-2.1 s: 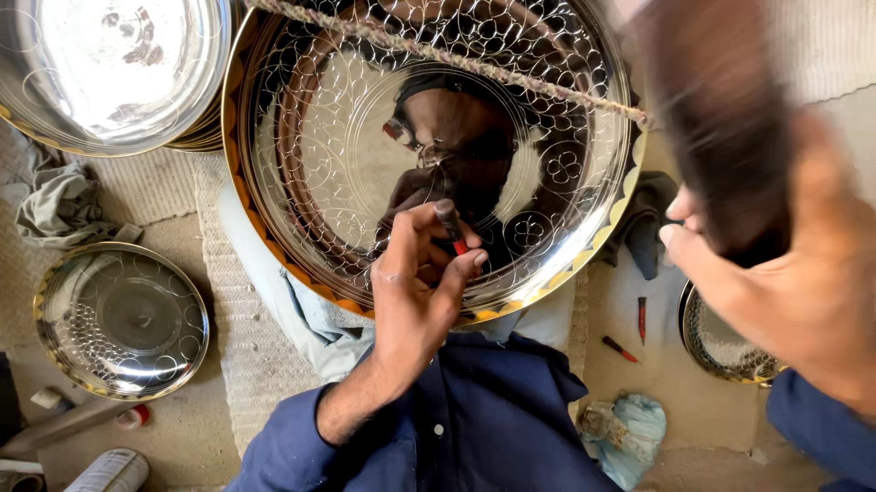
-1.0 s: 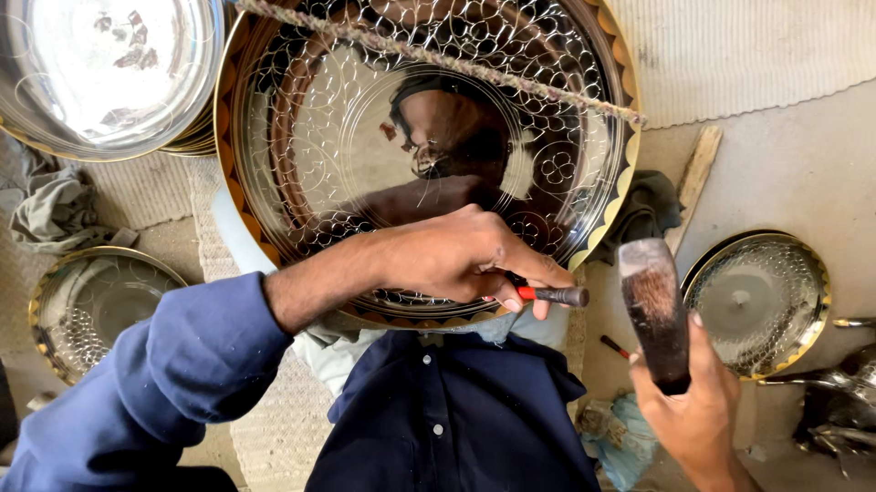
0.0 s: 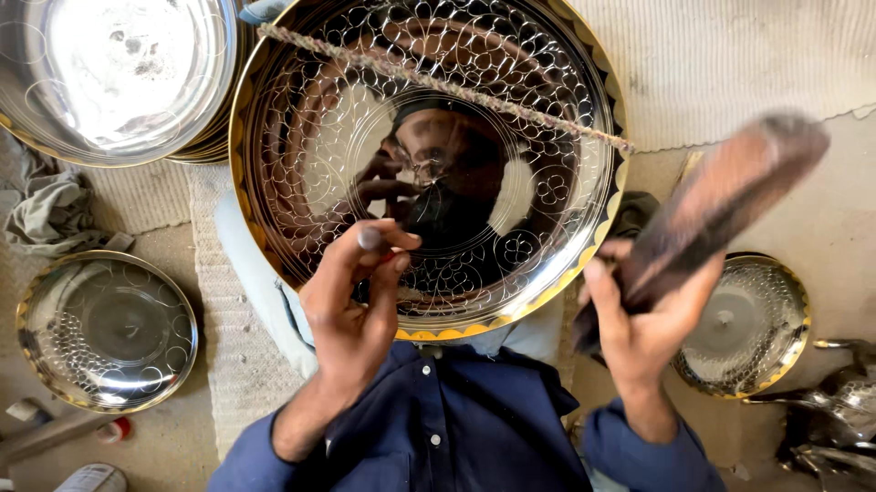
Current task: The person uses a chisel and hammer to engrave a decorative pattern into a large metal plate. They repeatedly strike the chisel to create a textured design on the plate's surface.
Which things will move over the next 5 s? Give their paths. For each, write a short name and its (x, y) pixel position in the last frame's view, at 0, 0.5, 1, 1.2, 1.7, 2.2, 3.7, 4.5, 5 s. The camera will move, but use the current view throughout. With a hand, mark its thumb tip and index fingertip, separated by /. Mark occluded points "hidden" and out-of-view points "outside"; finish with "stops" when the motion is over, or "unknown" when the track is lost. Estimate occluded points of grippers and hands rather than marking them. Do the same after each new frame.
small metal chisel with red band: (370, 246) (379, 216) (475, 262) (485, 284) (490, 296) (484, 268) (482, 263) (499, 317) (507, 309)
dark wooden mallet block: (705, 219) (615, 256) (607, 303) (629, 341) (582, 331) (625, 256) (579, 269) (625, 367) (706, 392)
large engraved metal plate with gold rim: (430, 157) (426, 154) (447, 153) stops
left hand: (396, 249)/(383, 216) (356, 209)/(366, 193) (454, 287)/(497, 240) (465, 297)/(518, 269) (459, 302)/(519, 284) (451, 284)/(507, 241) (450, 285)/(496, 238) (469, 320)/(534, 314) (474, 307)/(535, 307)
right hand: (599, 270)/(705, 223) (537, 292)/(586, 254) (546, 348)/(577, 328) (561, 375)/(606, 347) (579, 370)/(625, 341) (608, 327)/(639, 260) (613, 327)/(638, 247) (577, 367)/(616, 356) (597, 373)/(697, 375)

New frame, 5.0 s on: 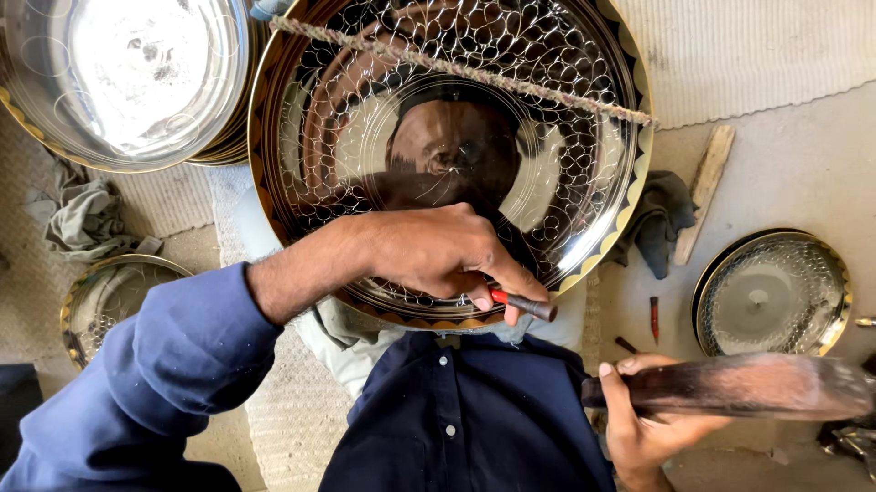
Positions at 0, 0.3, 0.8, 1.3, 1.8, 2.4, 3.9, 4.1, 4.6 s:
small metal chisel with red band: (520, 302) (523, 299) (498, 254) (447, 230) (438, 228) (493, 239) (450, 220) (439, 220) (422, 226)
dark wooden mallet block: (732, 387) (647, 353) (611, 252) (588, 177) (612, 155) (630, 236) (597, 164) (552, 159) (538, 195)
left hand: (486, 301)/(549, 300) (480, 299)/(555, 296) (461, 272)/(514, 230) (444, 251)/(450, 200) (454, 246)/(432, 209) (484, 252)/(513, 223) (445, 236)/(453, 186) (444, 236)/(440, 188) (441, 236)/(417, 206)
right hand: (616, 366)/(722, 369) (594, 360)/(639, 336) (629, 309)/(666, 236) (640, 253)/(617, 170) (659, 234)/(681, 133) (619, 337)/(676, 255) (645, 258)/(617, 173) (646, 235)/(584, 155) (660, 243)/(583, 156)

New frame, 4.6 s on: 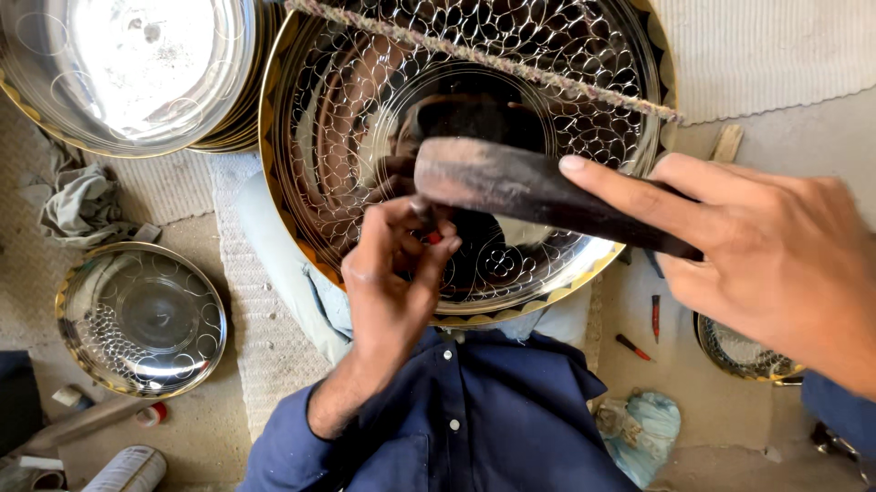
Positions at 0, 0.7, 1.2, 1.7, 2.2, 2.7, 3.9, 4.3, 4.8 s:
small metal chisel with red band: (428, 225) (502, 247) (521, 256) (509, 256) (439, 217) (446, 230) (535, 285) (533, 286) (537, 293)
dark wooden mallet block: (547, 194) (669, 260) (612, 311) (603, 284) (559, 180) (573, 181) (633, 300) (613, 316) (623, 324)
left hand: (448, 236)/(423, 205) (483, 254)/(525, 230) (476, 257)/(550, 252) (473, 264)/(536, 242) (449, 229)/(442, 190) (465, 249)/(439, 204) (505, 294)/(568, 273) (495, 284)/(560, 280) (499, 292)/(573, 284)
right hand: (671, 243)/(595, 154) (638, 317)/(705, 284) (600, 335)/(653, 309) (634, 327)/(686, 293) (651, 252)/(617, 172) (675, 235)/(643, 152) (630, 338)/(678, 283) (610, 359)/(652, 309) (630, 356)/(695, 334)

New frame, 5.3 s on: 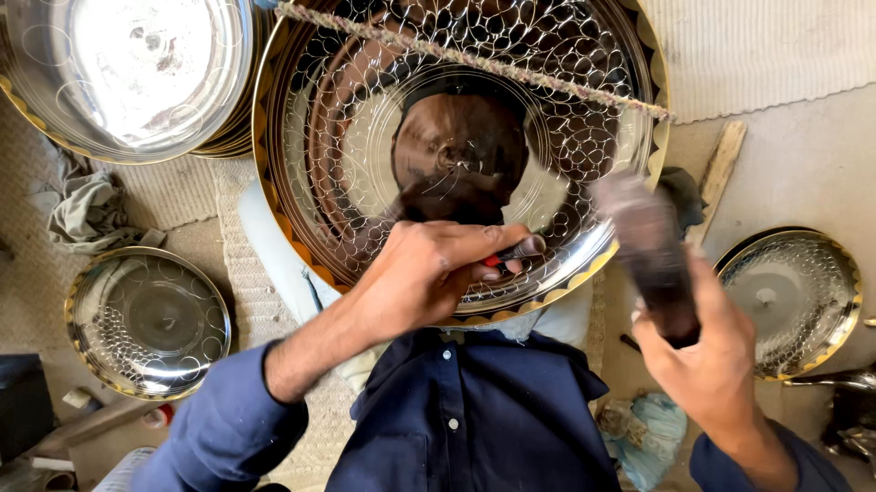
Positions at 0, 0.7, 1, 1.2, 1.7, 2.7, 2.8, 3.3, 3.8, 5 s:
small metal chisel with red band: (509, 253) (442, 237) (424, 226) (439, 232) (485, 222) (525, 272) (533, 280) (539, 287) (538, 270) (484, 224)
dark wooden mallet block: (652, 257) (544, 212) (554, 142) (540, 187) (606, 200) (617, 289) (639, 302) (757, 363) (776, 331) (630, 188)
left hand: (471, 272)/(524, 236) (461, 250)/(436, 213) (455, 241)/(420, 212) (462, 237)/(432, 213) (480, 246)/(490, 201) (499, 280)/(561, 260) (507, 292)/(560, 270) (507, 297)/(571, 285) (503, 274)/(571, 260) (460, 241)/(485, 197)
right hand: (642, 315)/(689, 248) (674, 256)/(589, 177) (671, 218)/(653, 113) (668, 236)/(597, 156) (674, 269)/(657, 164) (640, 330)/(697, 290) (630, 338)/(667, 298) (651, 343)/(776, 347) (680, 326)/(812, 321) (661, 271)/(640, 192)

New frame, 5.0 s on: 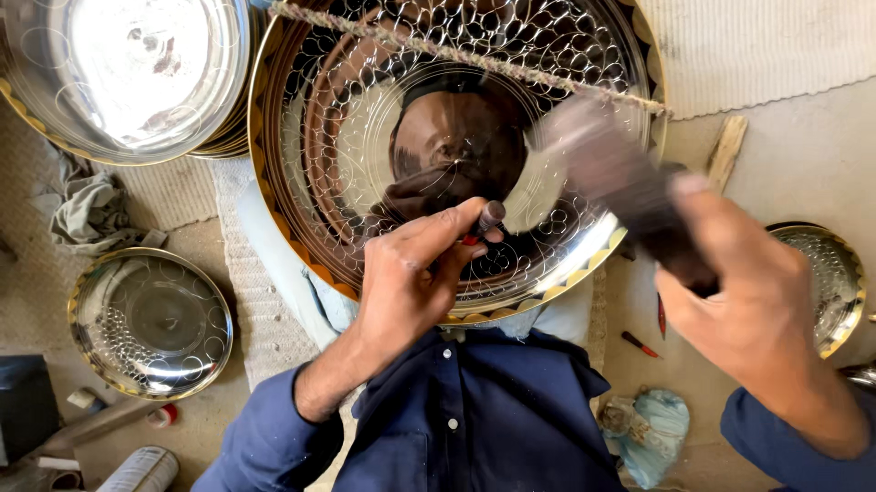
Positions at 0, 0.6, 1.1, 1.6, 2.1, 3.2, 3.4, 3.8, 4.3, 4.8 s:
small metal chisel with red band: (482, 227) (464, 228) (524, 242) (528, 269) (513, 251) (542, 205) (541, 203) (544, 218) (554, 232) (552, 257)
dark wooden mallet block: (627, 189) (570, 210) (631, 266) (655, 295) (696, 278) (675, 274) (778, 277) (641, 235) (709, 249) (628, 280)
left hand: (458, 244)/(482, 200) (470, 241)/(471, 209) (498, 249)/(539, 228) (485, 265)/(553, 255) (474, 260)/(527, 241) (517, 218)/(564, 177) (517, 224)/(567, 180) (521, 231)/(573, 193) (520, 238)/(586, 218) (518, 260)/(596, 251)
right hand: (660, 271)/(637, 193) (661, 255)/(653, 174) (639, 322)/(674, 256) (632, 332)/(670, 293) (653, 322)/(721, 275) (598, 314)/(645, 284) (663, 312)/(780, 293) (674, 298)/(726, 255) (647, 309)/(706, 257) (610, 318)/(675, 290)

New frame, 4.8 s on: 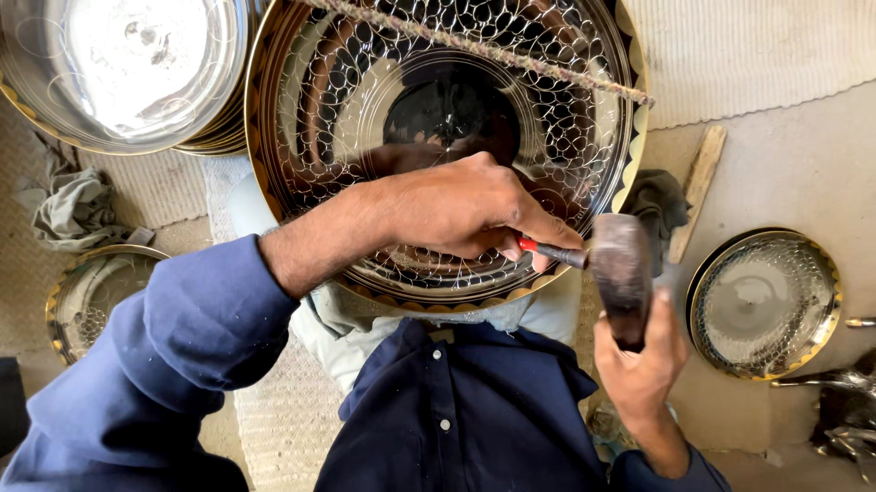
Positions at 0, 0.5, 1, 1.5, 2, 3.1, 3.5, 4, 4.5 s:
small metal chisel with red band: (550, 250) (546, 230) (491, 189) (462, 189) (504, 196) (536, 239) (492, 204) (459, 202) (473, 194)
dark wooden mallet block: (623, 277) (696, 256) (608, 182) (585, 160) (727, 164) (668, 250) (637, 189) (572, 145) (600, 155)
left hand: (517, 253)/(594, 244) (505, 238)/(573, 214) (471, 208)/(497, 161) (465, 213)/(460, 157) (487, 216)/(507, 167) (492, 248)/(557, 230) (468, 223)/(501, 177) (463, 222)/(460, 174) (476, 222)/(474, 173)
right hand: (604, 316)/(668, 287) (630, 303)/(700, 253) (676, 242)/(703, 158) (693, 233)/(635, 130) (720, 231)/(762, 175) (632, 302)/(701, 259) (665, 259)/(683, 177) (653, 219)/(611, 123) (698, 212)/(664, 123)

